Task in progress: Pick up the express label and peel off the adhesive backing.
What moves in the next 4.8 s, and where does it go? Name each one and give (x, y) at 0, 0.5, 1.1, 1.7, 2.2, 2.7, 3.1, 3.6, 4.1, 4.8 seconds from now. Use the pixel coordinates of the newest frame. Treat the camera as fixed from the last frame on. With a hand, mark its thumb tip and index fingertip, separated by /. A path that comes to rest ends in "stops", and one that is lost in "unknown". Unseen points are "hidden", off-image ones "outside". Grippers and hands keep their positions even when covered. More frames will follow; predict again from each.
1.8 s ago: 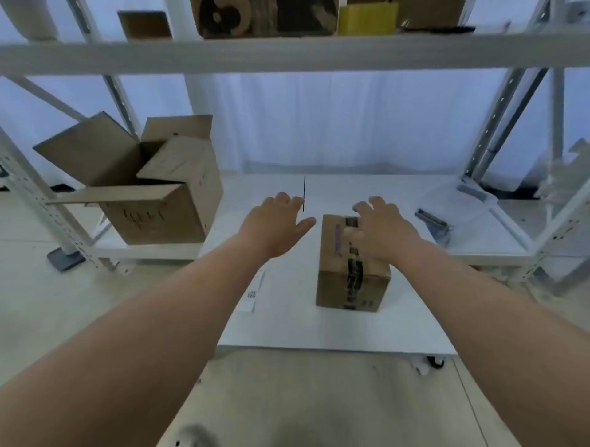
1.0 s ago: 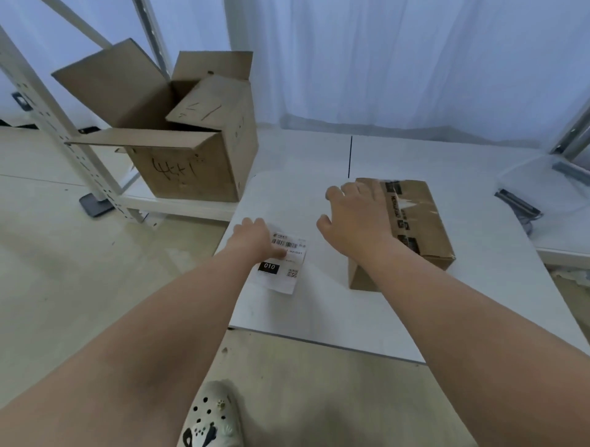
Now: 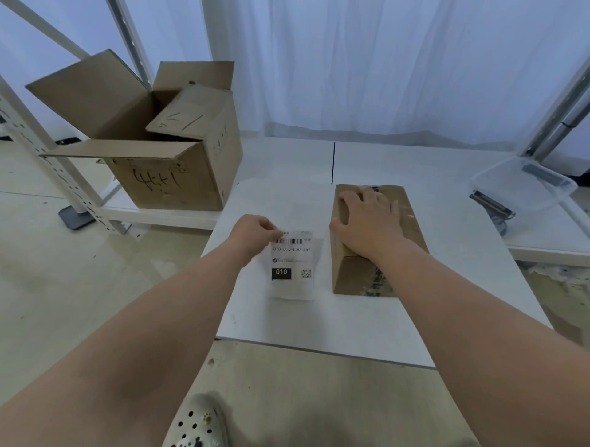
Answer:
white printed express label: (292, 265) (361, 176) (430, 241) (371, 222) (404, 233) (401, 225) (399, 232) (393, 231) (381, 223) (375, 220)
left hand: (283, 232)/(278, 236) (315, 117)/(319, 138) (392, 172)/(383, 190) (344, 170)/(336, 174) (372, 180)/(368, 184) (372, 175)/(375, 176) (372, 175)/(372, 179) (367, 176)/(369, 180) stops
right hand: (336, 217)/(343, 195) (358, 126)/(358, 127) (391, 186)/(394, 191) (379, 174)/(388, 167) (375, 174)/(373, 179) (377, 174)/(379, 179) (376, 177)/(373, 182) (373, 176)/(369, 181) (376, 171)/(371, 173) (375, 169)/(368, 175)

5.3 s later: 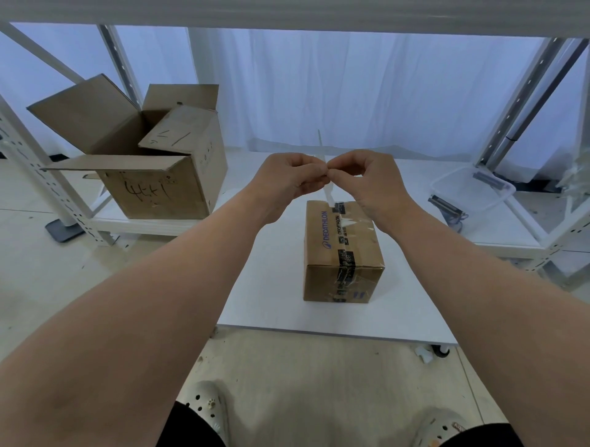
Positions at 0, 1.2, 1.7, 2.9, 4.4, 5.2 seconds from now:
white printed express label: (328, 184) (316, 199) (323, 195) (327, 198) (320, 180) (323, 187)
left hand: (325, 169)/(326, 172) (325, 168)/(304, 160) (323, 170)/(300, 160) (326, 168)/(329, 172) (327, 170)/(326, 177) (324, 168)/(323, 174)

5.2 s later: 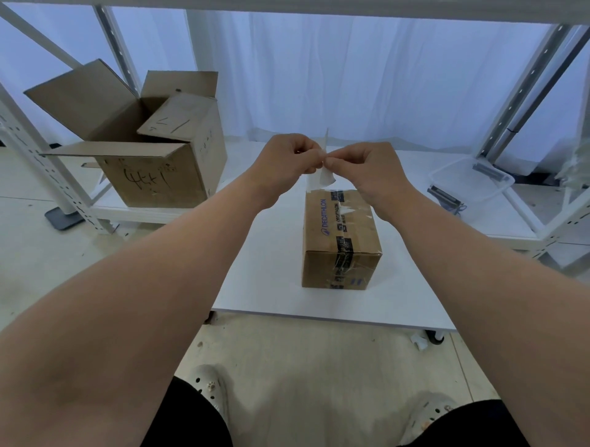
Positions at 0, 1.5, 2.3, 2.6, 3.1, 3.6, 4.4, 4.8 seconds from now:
white printed express label: (323, 173) (323, 172) (317, 174) (323, 182) (315, 195) (315, 198) (315, 194) (305, 177)
left hand: (324, 154)/(322, 160) (326, 152)/(321, 154) (321, 153)/(309, 139) (315, 151)/(301, 142) (316, 160)/(306, 152) (316, 164)/(308, 155) (322, 157)/(320, 168) (306, 146)/(305, 155)
right hand: (325, 159)/(321, 157) (328, 151)/(327, 157) (339, 150)/(331, 140) (333, 154)/(327, 146) (328, 164)/(330, 160) (324, 167)/(328, 165) (324, 162)/(325, 161) (327, 164)/(326, 160)

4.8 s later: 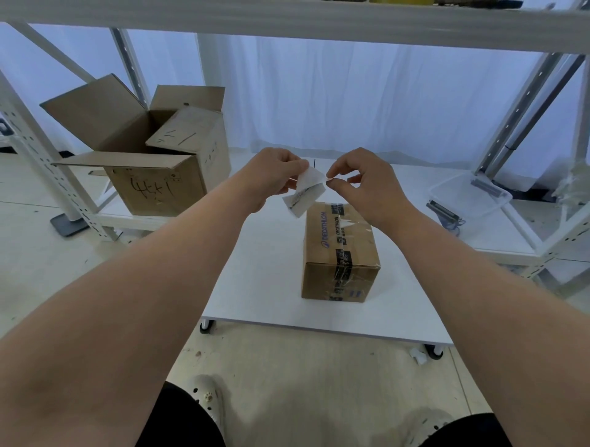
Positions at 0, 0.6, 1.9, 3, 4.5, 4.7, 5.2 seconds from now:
white printed express label: (306, 192) (332, 205) (307, 197) (304, 188) (317, 187) (313, 189) (314, 174)
left hand: (308, 162)/(307, 170) (308, 177)/(302, 173) (303, 163)/(301, 165) (304, 166)/(306, 161) (319, 155)/(317, 166) (315, 165)/(311, 159) (302, 153)/(290, 144)
right hand: (328, 179)/(327, 176) (336, 170)/(346, 168) (329, 171)/(328, 171) (331, 167)/(338, 170) (343, 160)/(343, 160) (342, 158)/(342, 155) (344, 164)/(350, 165)

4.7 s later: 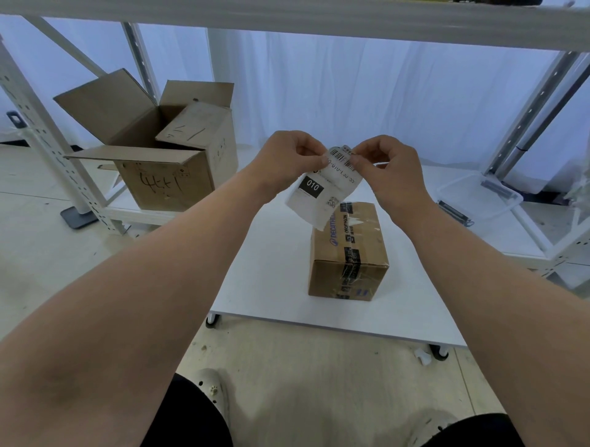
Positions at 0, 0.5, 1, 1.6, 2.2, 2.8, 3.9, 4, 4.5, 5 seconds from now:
white printed express label: (324, 186) (324, 171) (324, 180) (328, 176) (341, 188) (337, 176) (321, 183) (321, 188) (329, 185) (328, 182)
left hand: (326, 162)/(322, 156) (314, 150)/(301, 140) (310, 159)/(309, 154) (317, 153)/(320, 150) (342, 170)/(344, 151) (329, 151)/(329, 154) (308, 165)/(312, 163) (313, 164)/(314, 165) (317, 169)/(314, 163) (313, 176)/(312, 160)
right hand: (353, 156)/(354, 153) (355, 161)/(362, 163) (351, 158)/(357, 161) (344, 148)/(344, 169) (357, 163)/(363, 168) (350, 163)/(351, 158) (353, 163)/(350, 159) (353, 160)/(347, 161) (351, 157)/(347, 156) (355, 159)/(350, 156)

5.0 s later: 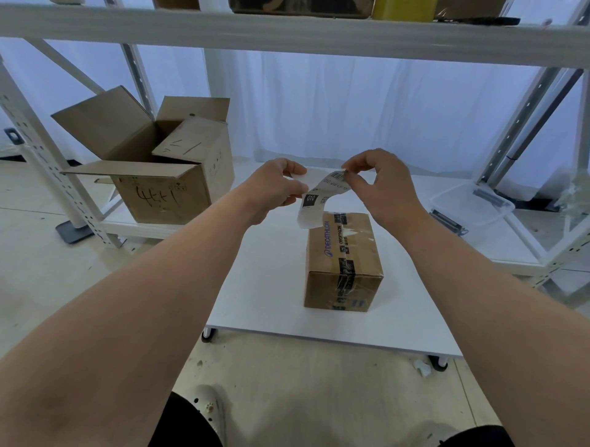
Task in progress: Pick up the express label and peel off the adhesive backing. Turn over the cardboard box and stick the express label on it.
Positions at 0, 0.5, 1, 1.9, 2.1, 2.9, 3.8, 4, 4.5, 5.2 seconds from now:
white printed express label: (321, 194) (324, 181) (332, 172) (328, 176) (326, 178) (342, 174) (367, 156) (365, 160) (352, 197) (369, 180)
translucent label backing sheet: hidden (300, 173) (302, 180) (298, 184) (296, 189) (292, 187) (282, 191) (295, 186) (273, 246) hidden
left hand: (306, 188)/(304, 173) (301, 183)/(300, 161) (299, 163)/(301, 158) (293, 173)/(296, 157) (294, 172)/(300, 171) (286, 174)/(297, 162) (267, 190)/(279, 161) (283, 190)/(288, 172) (268, 233)/(261, 235) (318, 210)/(300, 203)
right hand: (346, 172)/(341, 169) (351, 162)/(346, 143) (360, 153)/(380, 136) (359, 165)/(360, 163) (359, 168)/(358, 164) (380, 155)/(378, 156) (384, 168)/(387, 154) (367, 181)/(382, 161) (372, 190)/(374, 191) (394, 180)/(396, 180)

